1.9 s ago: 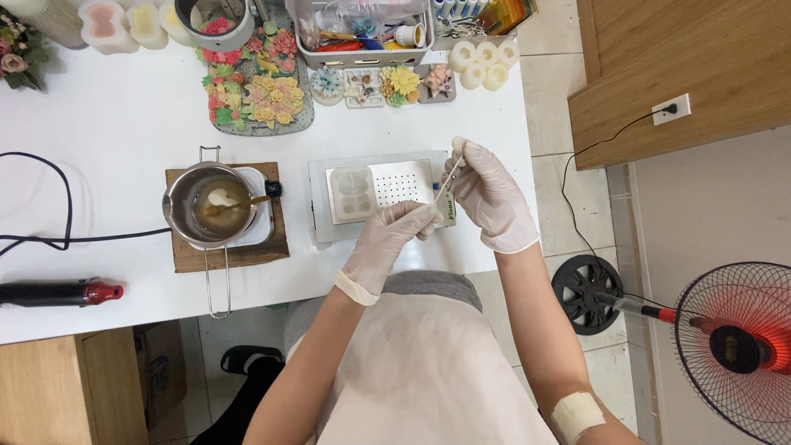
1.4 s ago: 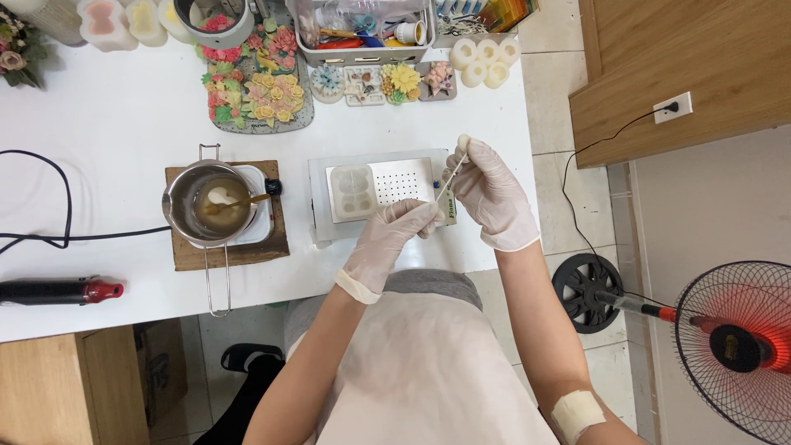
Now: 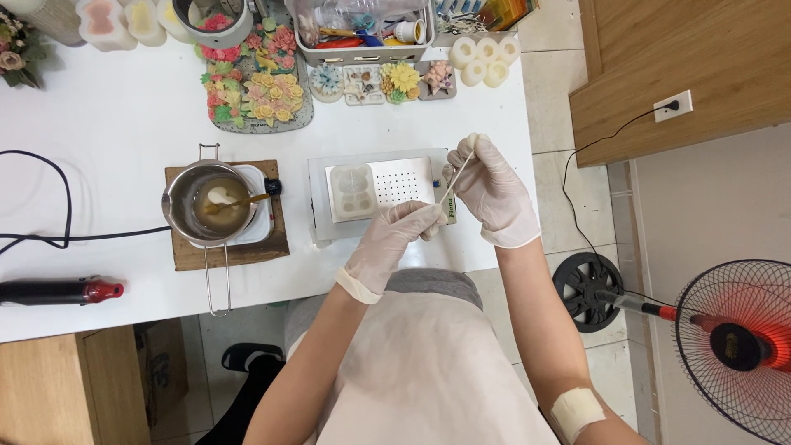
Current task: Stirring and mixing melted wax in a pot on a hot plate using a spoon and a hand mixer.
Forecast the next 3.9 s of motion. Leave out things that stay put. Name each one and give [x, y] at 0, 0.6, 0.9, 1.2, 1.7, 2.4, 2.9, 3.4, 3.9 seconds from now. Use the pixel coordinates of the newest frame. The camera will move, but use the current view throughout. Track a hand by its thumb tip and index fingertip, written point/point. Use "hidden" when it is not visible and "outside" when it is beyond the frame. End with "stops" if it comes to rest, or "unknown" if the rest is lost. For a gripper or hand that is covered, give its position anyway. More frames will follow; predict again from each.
thin white wick: [455, 178] [442, 169] [436, 174] [435, 165] [525, 43] hidden hidden hidden hidden
left hand: [433, 209]/[442, 220] [425, 203]/[432, 214] [418, 202]/[427, 215] [412, 198]/[423, 208] [388, 199]/[406, 218] [370, 227]/[386, 240] [372, 226]/[389, 238] [393, 234]/[409, 246] [339, 248]/[363, 257]
right hand: [484, 137]/[477, 150] [466, 140]/[440, 140] [456, 139]/[447, 143] [452, 132]/[445, 136] [532, 44]/[525, 51] [501, 16]/[493, 28] [580, 15]/[540, 14] [580, 78]/[557, 72] [333, 157]/[318, 156]

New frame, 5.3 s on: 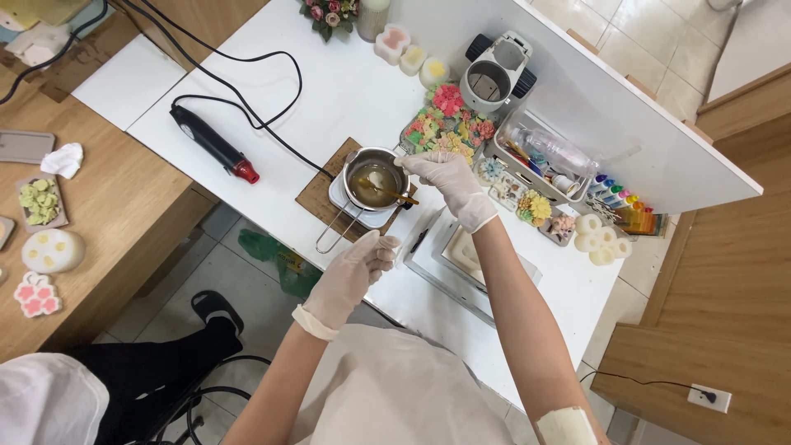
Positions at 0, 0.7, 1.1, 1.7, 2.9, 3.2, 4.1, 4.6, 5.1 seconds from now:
gold spoon: [391, 193] [391, 193] [391, 193] [391, 193] [383, 187] [380, 177] [374, 186] [387, 190] [383, 190]
left hand: [372, 235]/[397, 248] [360, 235]/[379, 243] [360, 237]/[375, 243] [286, 243]/[297, 237] [394, 271]/[349, 252] [384, 267]/[346, 225] [275, 239]/[266, 250] [284, 239]/[273, 251] [202, 123]/[180, 135]
right hand: [408, 164]/[401, 165] [390, 172]/[394, 167] [390, 171]/[397, 177] [430, 167]/[436, 168] [395, 180]/[398, 178] [387, 165]/[378, 167] [384, 183]/[378, 179] [404, 180]/[397, 177] [398, 196]/[393, 191]

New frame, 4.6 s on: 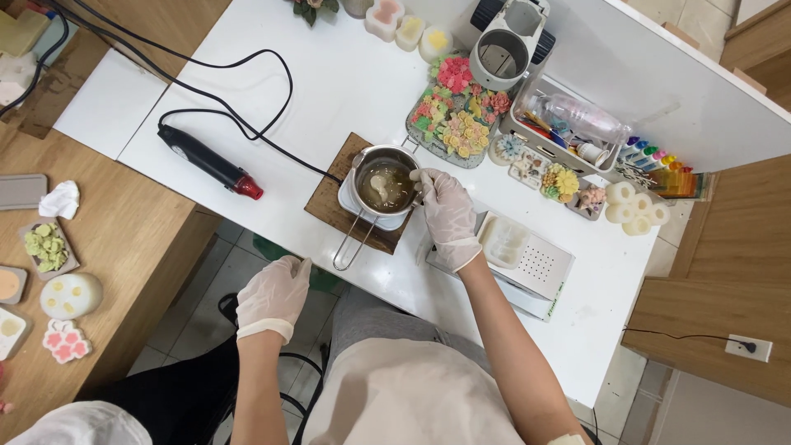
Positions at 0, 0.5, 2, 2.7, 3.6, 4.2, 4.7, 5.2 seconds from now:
black and red heat gun: [210, 162] [211, 155] [316, 136] [351, 146] [354, 136] stops
left hand: [306, 260]/[297, 272] [198, 143]/[177, 157] [258, 103]/[277, 103] [313, 116]/[299, 121] [327, 107]/[304, 119] [329, 107]/[308, 118] stops
right hand: [425, 178]/[416, 175] [419, 196]/[413, 189] [408, 213]/[400, 203] [407, 214]/[399, 208] stops

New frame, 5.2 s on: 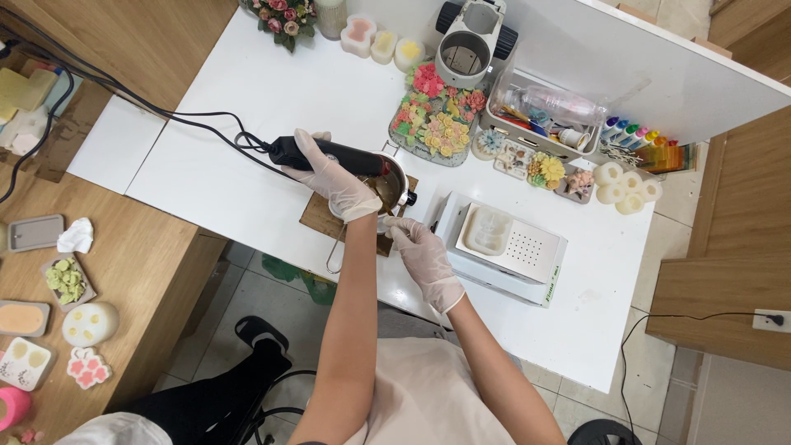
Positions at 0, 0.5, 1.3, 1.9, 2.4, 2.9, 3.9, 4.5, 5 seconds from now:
black and red heat gun: [332, 157] [336, 158] [338, 158] [337, 157] [324, 151] [324, 151] [325, 146] stops
left hand: [301, 135]/[290, 141] [304, 132]/[293, 141] [305, 133]/[296, 139] [305, 132]/[295, 138] [299, 131]/[283, 136] [302, 130]/[284, 132] [301, 125]/[286, 128] [304, 124]/[290, 126] [299, 120]/[292, 123]
right hand: [392, 229]/[387, 224] [392, 231]/[386, 224] [391, 231]/[385, 224] [391, 231]/[384, 225] [390, 232]/[383, 226] [391, 233]/[382, 228] [391, 232]/[385, 227] [392, 231]/[385, 228] [434, 262]/[436, 258]

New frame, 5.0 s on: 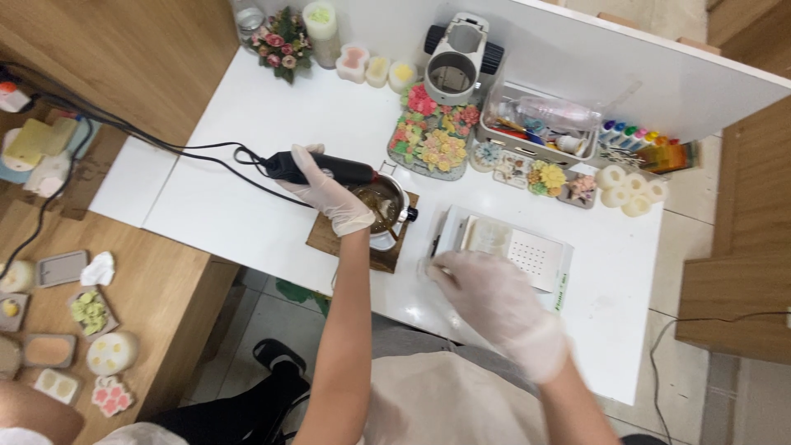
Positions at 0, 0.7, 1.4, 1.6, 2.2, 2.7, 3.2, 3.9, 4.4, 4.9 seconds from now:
black and red heat gun: [323, 169] [317, 154] [330, 160] [334, 161] [328, 161] [347, 146] [374, 141] [381, 143] [384, 144] [389, 150]
left hand: [296, 150]/[292, 153] [292, 133]/[281, 136] [310, 139]/[295, 140] [317, 137]/[306, 138] [322, 137]/[312, 139] [362, 120]/[348, 123] [399, 112]/[387, 111] [412, 123]/[398, 124] [417, 126]/[403, 124] [424, 127]/[412, 124]
right hand: [434, 273]/[438, 269] [597, 402]/[587, 340] [468, 336]/[466, 314] [472, 330]/[470, 306] [467, 334]/[463, 309] [467, 332]/[465, 306] [475, 328]/[472, 305] [459, 332]/[453, 309] [459, 333]/[451, 309] [405, 258]/[404, 228]

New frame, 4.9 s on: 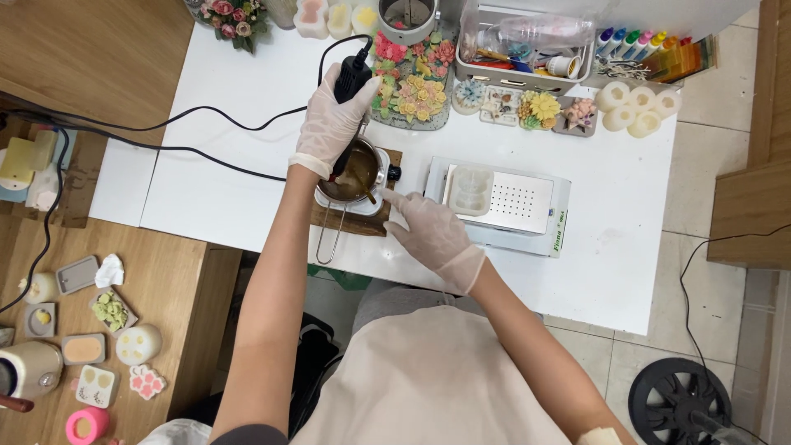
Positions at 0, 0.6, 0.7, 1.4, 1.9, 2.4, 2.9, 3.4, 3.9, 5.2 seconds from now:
black and red heat gun: [349, 114] [351, 108] [354, 108] [375, 114] [376, 117] [372, 115] [368, 115] [351, 120] [323, 126] [309, 128]
left hand: [380, 81]/[370, 80] [388, 82]/[373, 76] [389, 85]/[374, 76] [415, 111]/[404, 81] [412, 121]/[395, 85] [406, 115]/[398, 86] [404, 114]/[391, 82] [383, 88]/[377, 86] [342, 74]/[340, 80] [295, 78]/[305, 92]
right hand: [386, 227]/[383, 195] [370, 221]/[365, 191] [370, 223]/[365, 192] [370, 219]/[368, 195] [372, 219]/[369, 196] [372, 219]/[369, 196] [373, 221]/[369, 198] [373, 221]/[370, 196] [375, 212]/[372, 191] [376, 203]/[373, 179]

